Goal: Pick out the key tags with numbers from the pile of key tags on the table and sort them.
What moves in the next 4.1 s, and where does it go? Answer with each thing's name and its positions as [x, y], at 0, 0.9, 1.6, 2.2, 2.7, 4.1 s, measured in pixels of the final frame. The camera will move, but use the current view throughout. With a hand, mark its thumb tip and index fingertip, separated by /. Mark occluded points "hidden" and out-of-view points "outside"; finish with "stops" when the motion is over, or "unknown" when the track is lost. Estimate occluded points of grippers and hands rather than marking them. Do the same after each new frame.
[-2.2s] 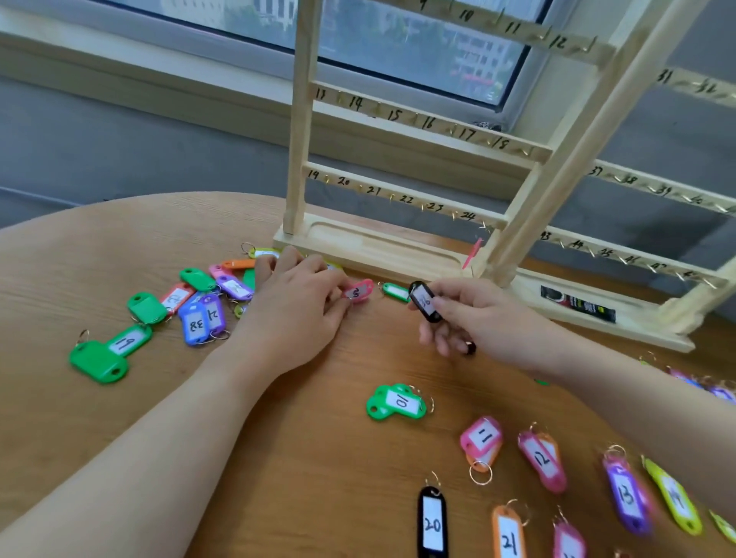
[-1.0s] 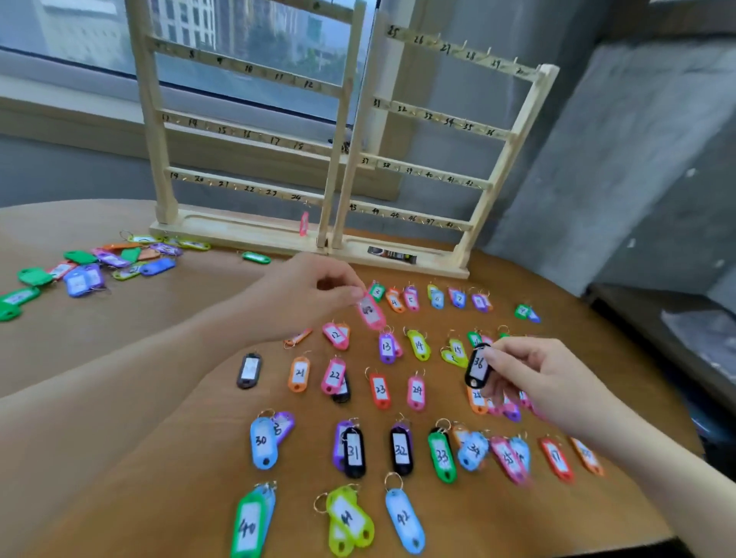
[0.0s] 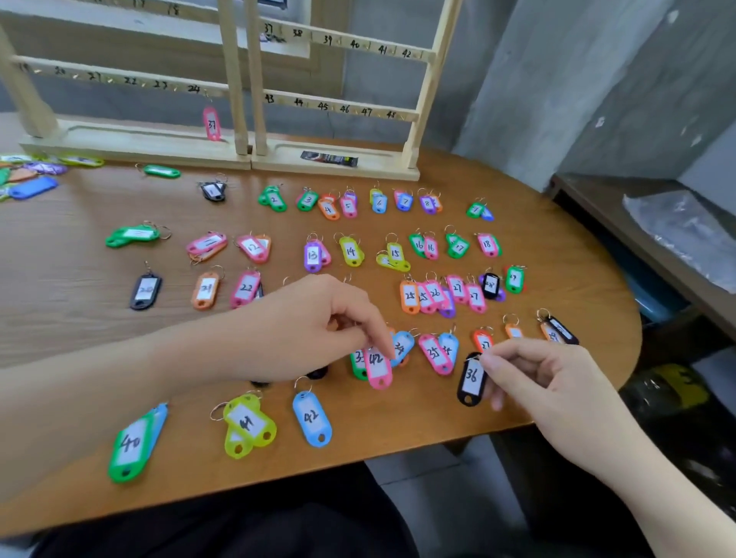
black key tag 36: [471, 379] [422, 398] [425, 399] [530, 350] [465, 345] [470, 350]
pink key tag 42: [377, 365] [337, 413] stops
left hand: [368, 331]/[398, 354] [341, 387]/[343, 397] [338, 379]/[346, 381] [416, 345]/[413, 354] [411, 329]/[412, 339] [289, 286]/[290, 296]
right hand: [482, 359]/[476, 379] [427, 377]/[421, 389] [429, 381]/[424, 391] [538, 333]/[533, 341] [473, 324]/[469, 332] [423, 267]/[424, 280]

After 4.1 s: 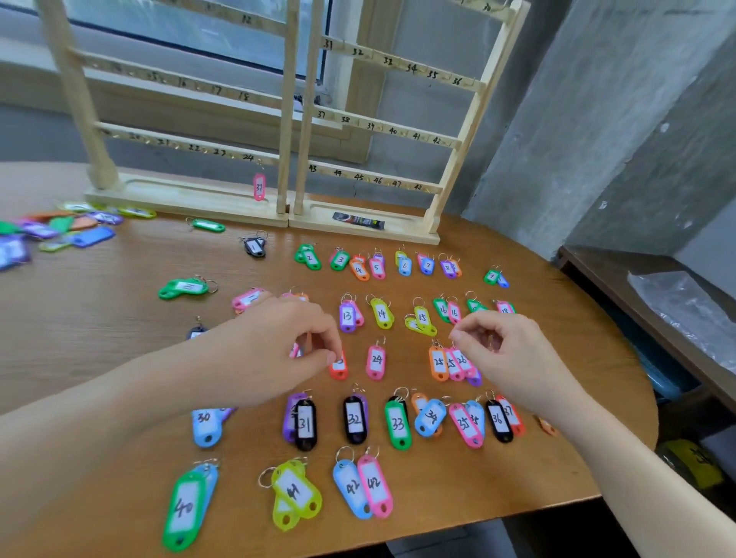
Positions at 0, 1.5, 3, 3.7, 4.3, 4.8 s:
green key tag 36: [208, 225] [192, 227] [345, 278] [506, 397] [504, 418] [497, 428]
blue key tag 23: [92, 237] [87, 229] [145, 227] [374, 313] [402, 347] [401, 339]
left hand: [336, 351]/[338, 362] [92, 235]/[87, 232] [149, 224]/[171, 215] [360, 302]/[396, 316] [403, 335]/[408, 336] [400, 325]/[409, 322]
right hand: [456, 337]/[457, 351] [190, 229]/[195, 228] [348, 261]/[355, 294] [501, 380]/[508, 398] [498, 398]/[503, 407] [498, 389]/[506, 398]

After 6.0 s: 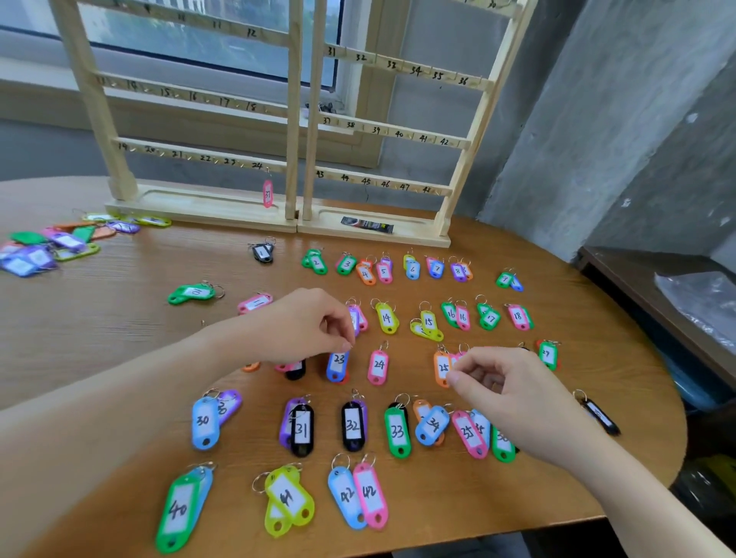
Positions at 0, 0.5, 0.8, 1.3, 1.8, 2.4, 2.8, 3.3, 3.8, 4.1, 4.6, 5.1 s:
yellow key tag 48: [153, 221] [153, 221] [153, 221] [153, 221] [145, 226] [147, 230] [153, 222] [153, 225] [230, 220] [371, 306] [513, 440] [591, 478]
purple key tag 44: [64, 240] [64, 240] [64, 240] [64, 240] [64, 240] [84, 241] [75, 241] [93, 238] [93, 232] [158, 260] [394, 448] [494, 496]
left hand: [350, 345]/[351, 344] [251, 300]/[260, 302] [132, 272]/[139, 269] [76, 246]/[49, 247] [78, 251]/[65, 247] [97, 245]/[91, 242] [86, 241]/[72, 223] [73, 241]/[80, 223] [73, 227]/[91, 223] [146, 253]/[164, 250] [390, 428]/[385, 437] [501, 470]/[501, 470]
right hand: [449, 376]/[455, 397] [372, 338]/[379, 356] [270, 302]/[265, 303] [176, 228]/[166, 229] [140, 222]/[154, 225] [137, 229]/[142, 224] [155, 221]/[156, 220] [155, 225]/[154, 223] [235, 221]/[233, 231] [374, 308]/[365, 318] [514, 449]/[520, 447] [598, 481]/[598, 477]

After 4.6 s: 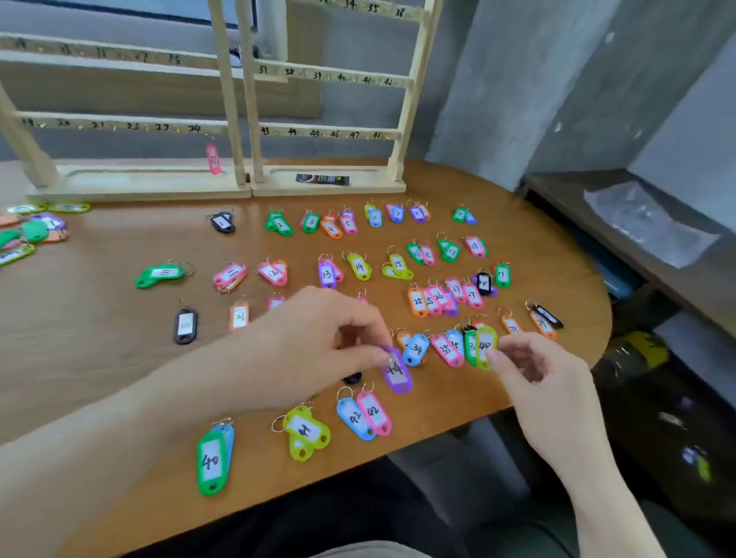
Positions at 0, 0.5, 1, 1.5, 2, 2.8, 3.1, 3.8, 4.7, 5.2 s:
yellow key tag 48: [486, 346] [547, 364] [568, 353] hidden hidden hidden hidden hidden hidden hidden
purple key tag 44: [394, 369] [477, 393] stops
green key tag 46: [35, 230] [35, 230] [35, 230] [35, 230] [35, 230] [43, 233] [44, 235] [35, 230] [13, 227] [1, 216]
left hand: [389, 353]/[387, 361] [479, 371]/[479, 372] [476, 355]/[476, 358] [366, 297]/[369, 302] [124, 294]/[123, 298] [41, 232]/[36, 221] [40, 234]/[44, 231] outside/[5, 215] outside outside
right hand: [488, 353]/[493, 350] [552, 365]/[552, 362] [579, 356]/[580, 353] [503, 306]/[501, 309] [283, 228]/[288, 238] [71, 199]/[67, 202] [49, 215]/[58, 214] [58, 213]/[59, 215] [37, 216]/[45, 203] [58, 207]/[63, 215]

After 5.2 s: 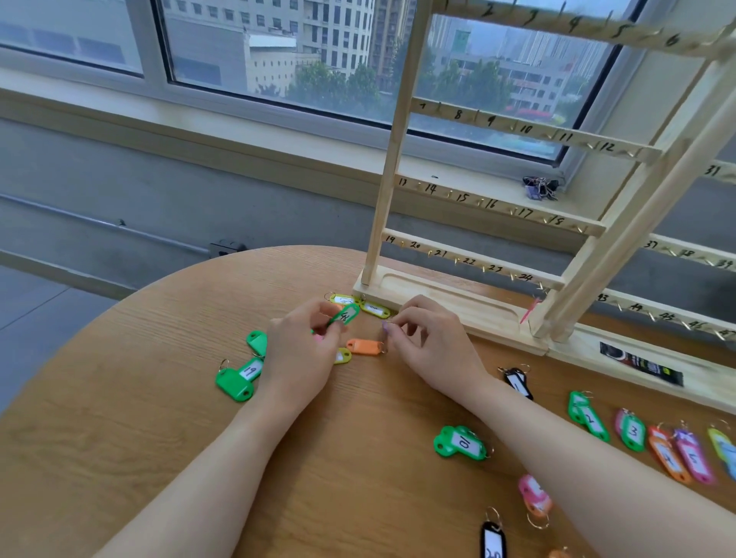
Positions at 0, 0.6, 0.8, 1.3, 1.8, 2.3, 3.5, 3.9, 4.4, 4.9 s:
green key tag 46: [344, 316] [570, 465] outside outside outside outside outside stops
purple key tag 47: [385, 331] [698, 514] outside outside outside outside outside stops
left hand: [342, 321]/[344, 313] [589, 475]/[568, 475] outside outside outside outside outside [592, 556]/outside [334, 386]/[337, 370] [346, 353]/[338, 335]
right hand: [389, 326]/[387, 332] [683, 477]/[686, 491] outside outside outside outside outside outside [483, 412]/[470, 410] [368, 340]/[366, 339]

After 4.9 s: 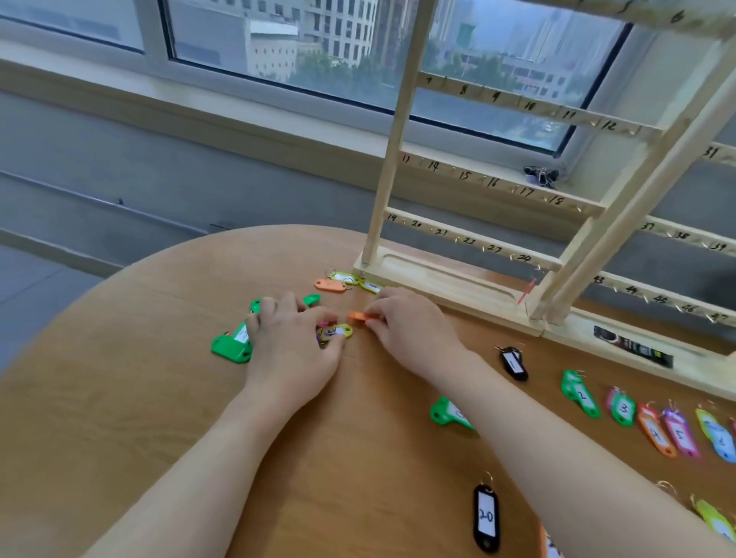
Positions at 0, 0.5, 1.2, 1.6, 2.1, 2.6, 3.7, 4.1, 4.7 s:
orange key tag 24: [360, 316] [388, 309] [444, 341] [474, 380] [681, 489] outside outside outside outside
yellow key tag 45: [337, 333] [337, 333] [383, 335] [406, 360] [579, 474] outside outside outside outside
left hand: [344, 325]/[336, 309] [347, 323]/[339, 316] [384, 333]/[388, 340] [387, 347]/[408, 368] [570, 452]/[589, 451] outside outside outside outside
right hand: [365, 313]/[363, 314] [399, 305]/[385, 312] [459, 345]/[431, 336] [489, 381]/[478, 369] [715, 477]/[692, 470] outside outside outside outside

